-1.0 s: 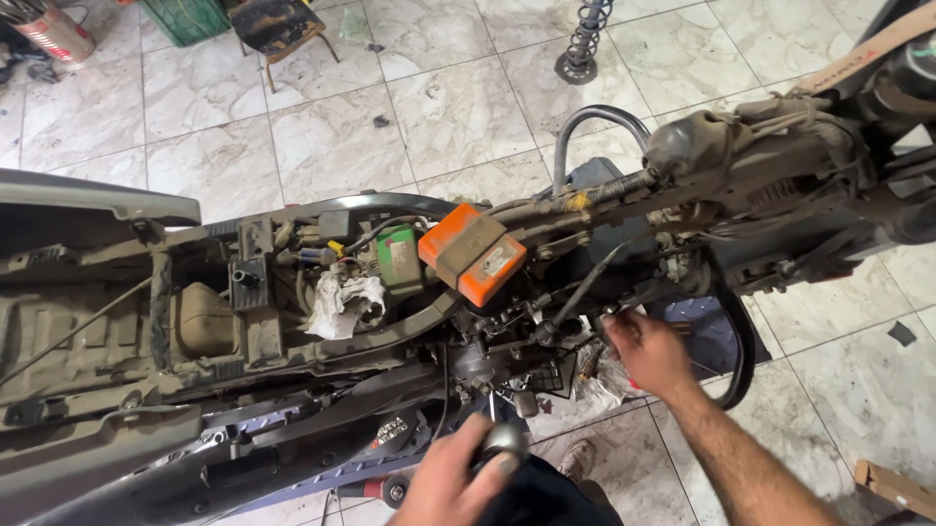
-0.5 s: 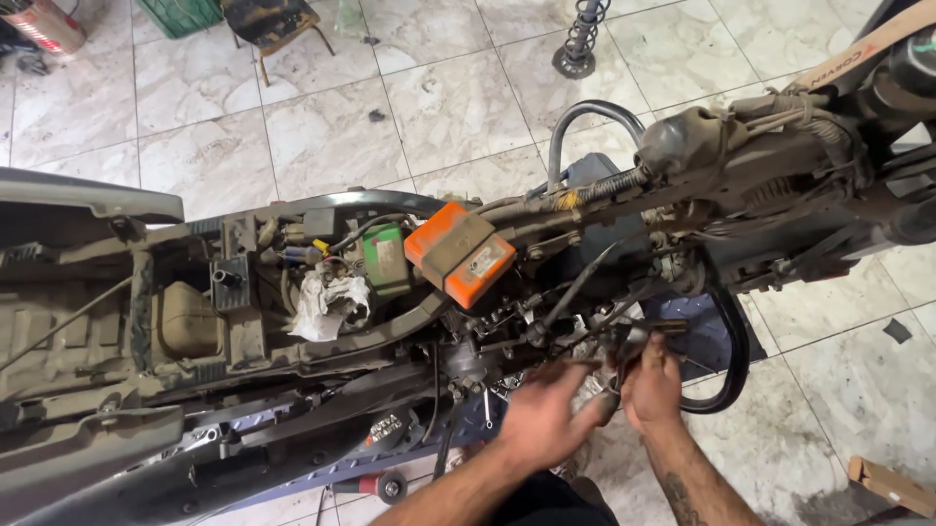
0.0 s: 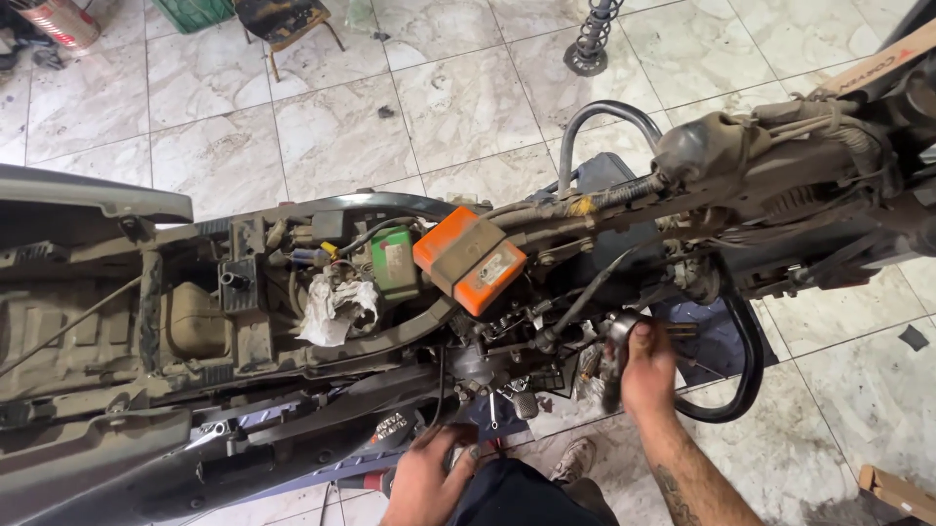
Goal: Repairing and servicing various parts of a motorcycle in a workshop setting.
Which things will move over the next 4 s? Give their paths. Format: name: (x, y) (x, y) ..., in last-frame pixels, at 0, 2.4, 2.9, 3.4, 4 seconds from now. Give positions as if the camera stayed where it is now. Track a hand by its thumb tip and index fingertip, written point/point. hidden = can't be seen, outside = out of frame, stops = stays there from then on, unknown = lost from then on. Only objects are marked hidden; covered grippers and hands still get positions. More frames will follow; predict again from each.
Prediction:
black spark plug cable with cap: (581, 298) (581, 298) (655, 290) (737, 273) (687, 191)
right hand: (640, 323)/(625, 324) (634, 369)/(632, 362) (593, 348)/(629, 333) (719, 319)/(717, 300) (664, 240)/(691, 242)

